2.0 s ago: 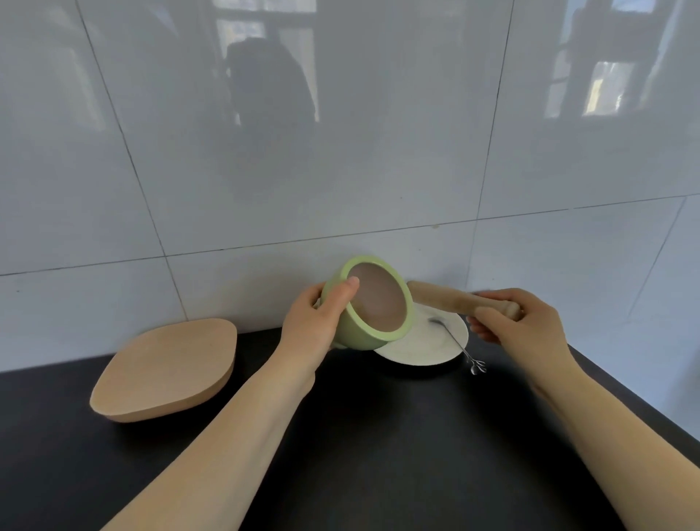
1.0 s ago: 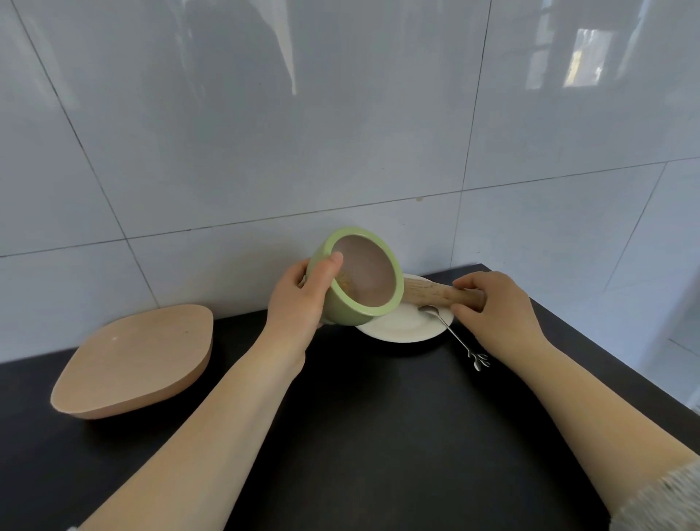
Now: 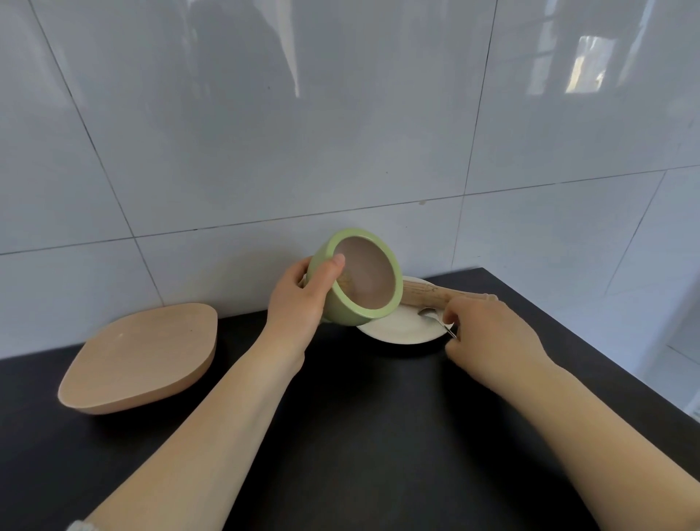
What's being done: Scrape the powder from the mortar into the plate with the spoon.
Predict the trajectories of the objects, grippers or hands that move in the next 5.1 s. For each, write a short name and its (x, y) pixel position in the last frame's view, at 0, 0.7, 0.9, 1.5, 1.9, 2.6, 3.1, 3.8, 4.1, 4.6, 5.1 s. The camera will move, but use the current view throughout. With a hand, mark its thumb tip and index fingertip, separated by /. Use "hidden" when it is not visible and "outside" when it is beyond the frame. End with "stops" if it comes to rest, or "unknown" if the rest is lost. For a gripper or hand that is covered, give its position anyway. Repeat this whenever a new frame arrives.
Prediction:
green ceramic mortar: (354, 277) (359, 273) (366, 271) (392, 267) (406, 272) (388, 267) (367, 267) (361, 271) (364, 273) (362, 268) (358, 264)
small metal spoon: (446, 327) (404, 268) (416, 275) (451, 283) (452, 281) (452, 277) (423, 268) (358, 252) (371, 261) (370, 259) (352, 274)
left hand: (336, 254)/(336, 259) (340, 255)/(338, 249) (376, 269)/(347, 229) (409, 300)/(383, 234) (409, 313)/(401, 240) (397, 285)/(371, 230) (348, 255)/(346, 246) (342, 248)/(354, 254) (343, 248)/(353, 251) (338, 244)/(350, 248) (331, 243)/(344, 246)
right hand: (462, 335)/(444, 323) (437, 281)/(415, 268) (440, 286)/(419, 273) (455, 290)/(436, 287) (459, 292)/(436, 289) (456, 286)/(434, 281) (435, 284)/(421, 281) (405, 285)/(393, 273) (417, 306)/(407, 295) (397, 259)/(390, 261) (382, 274)/(373, 274)

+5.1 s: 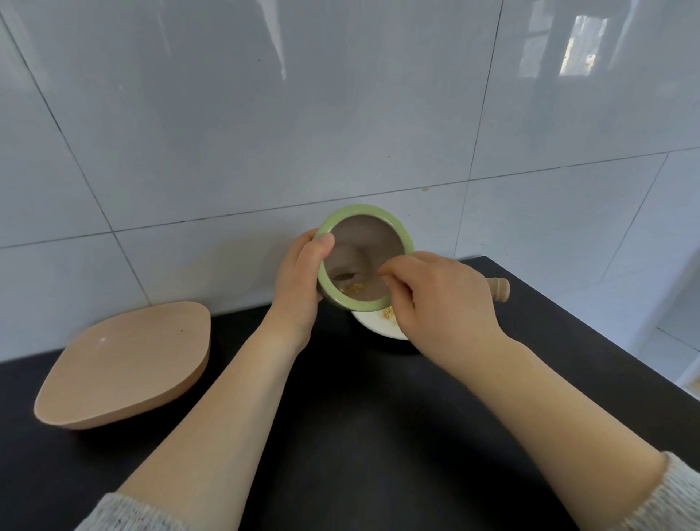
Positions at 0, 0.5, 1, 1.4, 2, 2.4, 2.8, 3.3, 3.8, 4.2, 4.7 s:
green ceramic mortar: (363, 257) (364, 261) (371, 259) (372, 262) (395, 261) (415, 261) (431, 272) (393, 241) (349, 251) (368, 257) (374, 261)
small metal spoon: (371, 274) (368, 276) (382, 251) (392, 273) (461, 265) (461, 280) (455, 280) (448, 279) (441, 253) (402, 267) (405, 262)
left hand: (335, 235)/(347, 237) (337, 237)/(353, 241) (346, 234)/(354, 237) (351, 237)/(351, 234) (410, 266)/(379, 214) (434, 299)/(408, 225) (424, 314)/(432, 240) (409, 265)/(378, 202) (343, 235)/(322, 220) (349, 241)/(340, 226) (357, 245)/(349, 221)
right hand: (391, 267)/(380, 268) (402, 289)/(389, 293) (425, 281)/(403, 270) (412, 261)/(399, 270) (477, 264)/(466, 266) (475, 281)/(462, 285) (472, 281)/(459, 289) (460, 278)/(448, 282) (456, 255)/(441, 260) (414, 271)/(402, 268) (424, 266)/(409, 262)

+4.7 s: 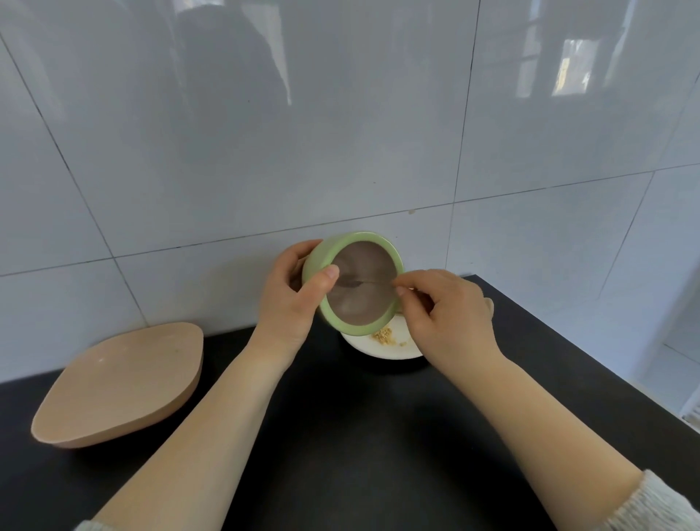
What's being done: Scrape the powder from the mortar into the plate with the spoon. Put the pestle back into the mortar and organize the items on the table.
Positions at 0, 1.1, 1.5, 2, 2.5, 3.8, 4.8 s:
green ceramic mortar: (354, 282) (359, 283) (345, 279) (327, 273) (303, 297) (285, 322) (276, 322)
small metal spoon: (382, 284) (380, 302) (395, 303) (422, 308) (432, 324) (423, 333) (423, 333)
left hand: (336, 268)/(332, 244) (365, 286)/(338, 244) (357, 285)/(325, 244) (325, 256)/(299, 241) (271, 271)/(271, 280) (241, 291)/(259, 301) (227, 293)/(249, 306)
right hand: (404, 286)/(390, 283) (394, 302)/(379, 302) (414, 296)/(399, 299) (441, 306)/(428, 306) (447, 321)/(434, 323) (291, 368)/(312, 313) (296, 365)/(296, 297)

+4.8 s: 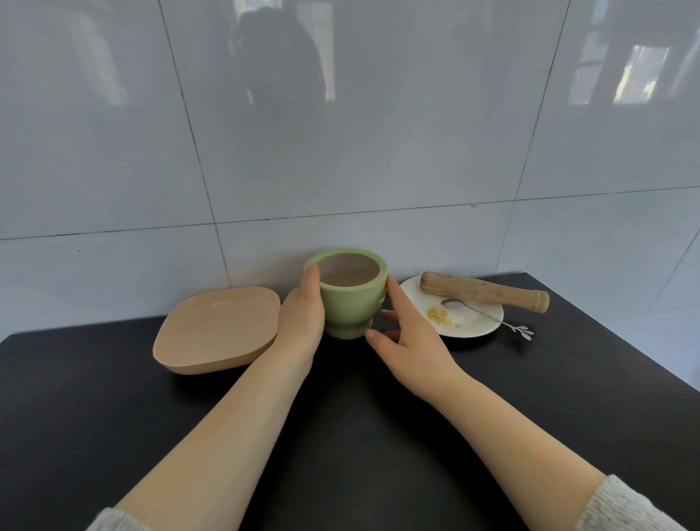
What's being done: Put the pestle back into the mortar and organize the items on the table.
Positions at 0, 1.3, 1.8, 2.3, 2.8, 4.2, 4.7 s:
wooden pestle: (483, 292) (482, 291) (484, 289) (487, 265) (412, 248) (369, 250) (369, 250)
round white plate: (451, 308) (451, 308) (451, 308) (451, 308) (451, 308) (440, 302) (431, 305)
left hand: (308, 263)/(319, 278) (373, 299)/(323, 264) (373, 296)/(323, 262) (371, 300)/(320, 264) (375, 313)/(317, 263) stops
right hand: (367, 330)/(371, 271) (507, 289)/(515, 272) (509, 286)/(515, 280) (519, 264)/(523, 265) (449, 237)/(459, 230) (413, 322)/(475, 286) (407, 331)/(464, 290)

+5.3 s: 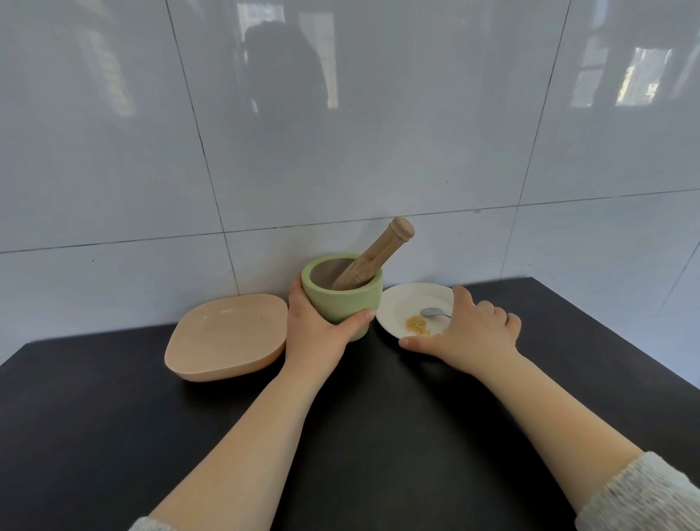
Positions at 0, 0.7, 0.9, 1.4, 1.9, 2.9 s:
peach squarish dish: (227, 336) (227, 336) (218, 340) (236, 333) (243, 331) (243, 332)
left hand: (374, 313)/(321, 268) (352, 313)/(292, 261) (315, 329)/(281, 291) (308, 343)/(290, 326) (316, 344)/(295, 312) (317, 343)/(297, 301)

